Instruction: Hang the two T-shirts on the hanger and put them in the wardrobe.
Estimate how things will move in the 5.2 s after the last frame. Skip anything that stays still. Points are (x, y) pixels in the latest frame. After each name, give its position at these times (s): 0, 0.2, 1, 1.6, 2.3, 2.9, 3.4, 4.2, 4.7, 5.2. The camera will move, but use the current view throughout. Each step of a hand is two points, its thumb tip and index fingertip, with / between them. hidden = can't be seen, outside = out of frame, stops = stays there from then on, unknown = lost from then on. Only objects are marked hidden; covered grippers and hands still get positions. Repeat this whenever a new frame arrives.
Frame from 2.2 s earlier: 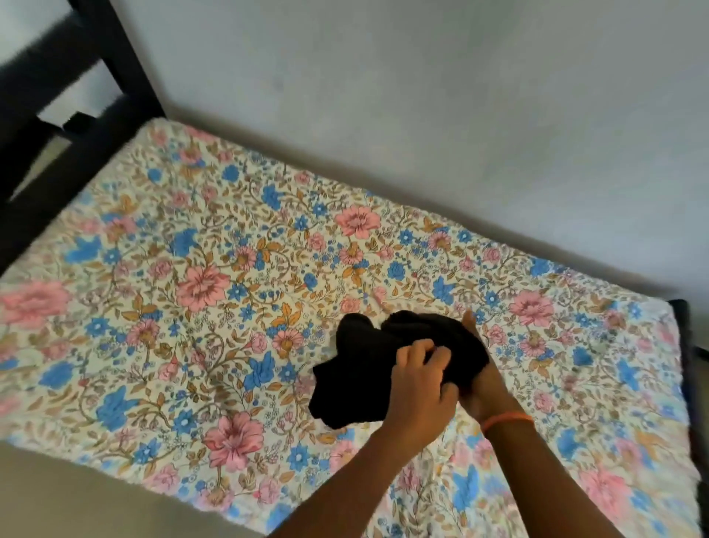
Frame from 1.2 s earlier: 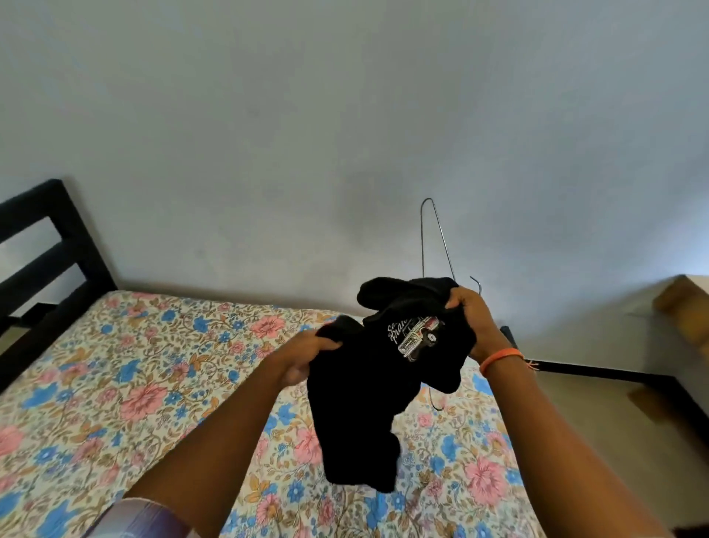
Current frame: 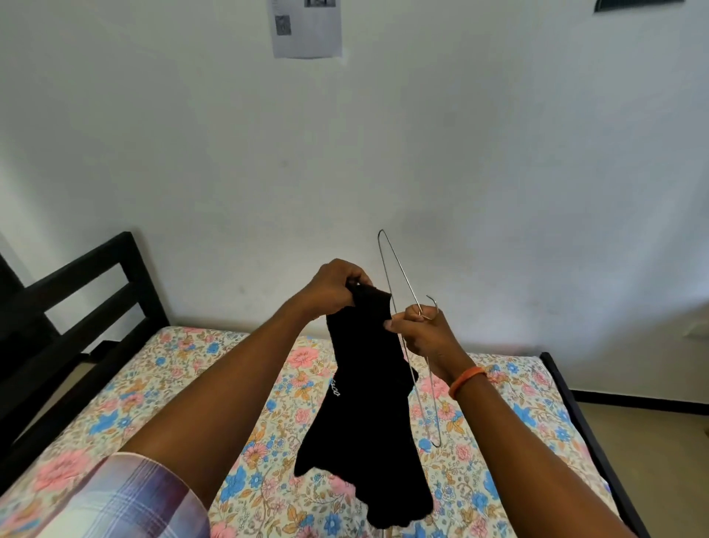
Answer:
black San Francisco T-shirt: (368, 408) (379, 400) (397, 400) (371, 395) (357, 371) (354, 362) (377, 399) (408, 379) (400, 389) (411, 403)
metal wire hanger: (412, 327) (424, 313) (452, 312) (444, 247) (394, 270) (392, 295) (395, 312) (416, 283) (423, 289) (443, 296)
left hand: (353, 302)/(367, 294) (339, 317)/(339, 299) (389, 310)/(392, 310) (397, 279)/(385, 292) (344, 236)/(339, 241) (310, 244)/(311, 248) (350, 277)/(354, 283) (334, 278)/(339, 283) (348, 292)/(354, 291) (387, 290)/(396, 288)
right hand: (387, 324)/(421, 326) (398, 305)/(430, 307) (429, 296)/(460, 302) (471, 223)/(457, 227) (421, 271)/(405, 271) (405, 303)/(398, 309) (378, 311)/(384, 329) (412, 267)/(425, 292) (422, 271)/(431, 294) (425, 274)/(435, 300)

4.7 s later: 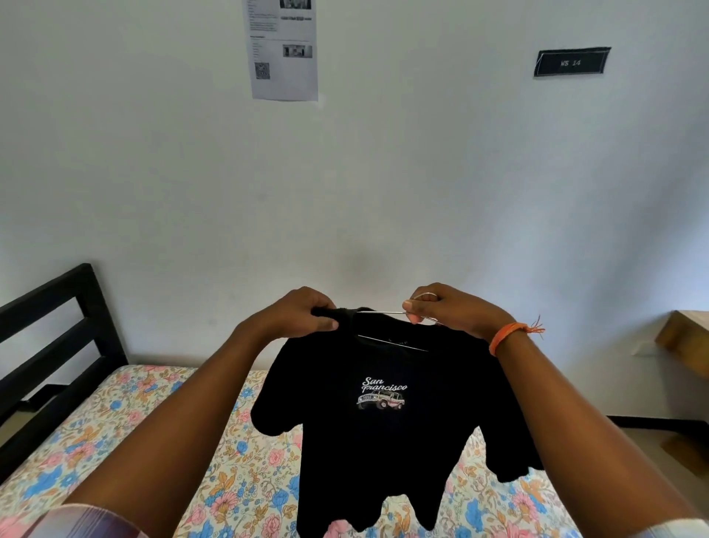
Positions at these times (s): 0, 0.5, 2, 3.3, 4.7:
black San Francisco T-shirt: (385, 419) (397, 433) outside hidden hidden
metal wire hanger: (404, 318) (423, 325) outside hidden hidden
left hand: (331, 323)/(336, 322) (370, 320)/(378, 318) outside unknown
right hand: (402, 301)/(412, 323) (406, 304)/(416, 329) outside unknown

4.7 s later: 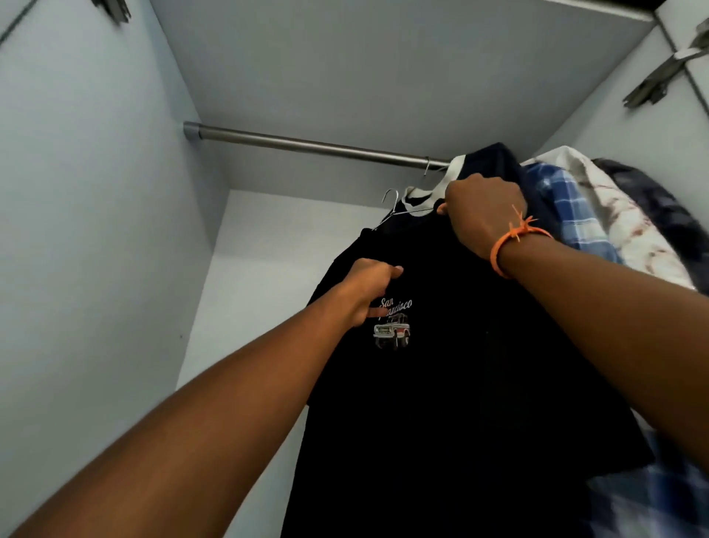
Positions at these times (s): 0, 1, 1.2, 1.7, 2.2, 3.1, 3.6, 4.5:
black San Francisco T-shirt: (438, 388) (385, 316) (384, 323) outside stops
metal wire hanger: (394, 213) (369, 178) (366, 178) (420, 154) hidden hidden hidden hidden
left hand: (400, 270)/(401, 269) (379, 230)/(378, 227) (369, 242)/(370, 238) (432, 412)/(429, 389) unknown
right hand: (445, 199)/(459, 192) (411, 159)/(424, 153) (416, 175)/(425, 154) (452, 323)/(454, 318) unknown

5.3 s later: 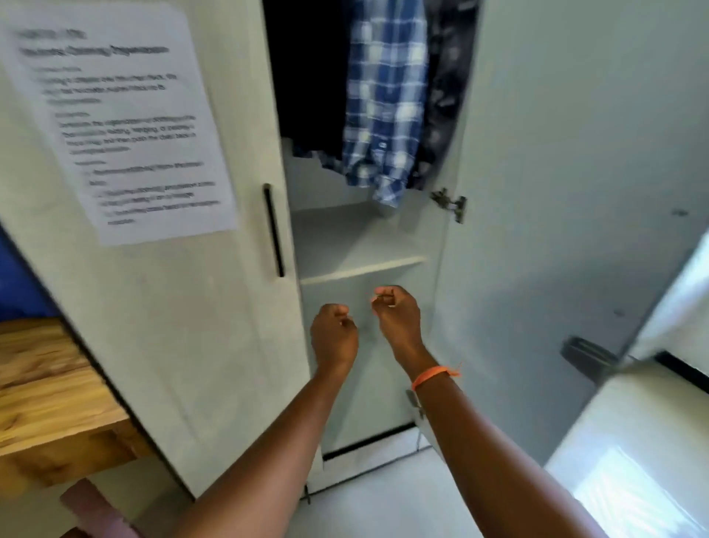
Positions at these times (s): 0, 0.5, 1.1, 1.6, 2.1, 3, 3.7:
wardrobe door with paper notice: (177, 255) (177, 255) (177, 255) (177, 255) (187, 245) (187, 246) (191, 242)
wardrobe door with keyhole: (554, 222) (554, 222) (556, 246) (438, 229) (404, 209) (386, 204) (385, 209)
left hand: (342, 320)/(345, 311) (528, 370)/(531, 362) (579, 337)/(565, 327) (385, 320)/(370, 303) (283, 246)/(276, 239) (279, 246)/(286, 242) (278, 252)/(273, 241)
right hand: (374, 302)/(373, 296) (614, 344)/(672, 344) (627, 336)/(623, 324) (398, 279)/(390, 284) (329, 247)/(326, 257) (311, 230)/(310, 241) (306, 227)/(310, 244)

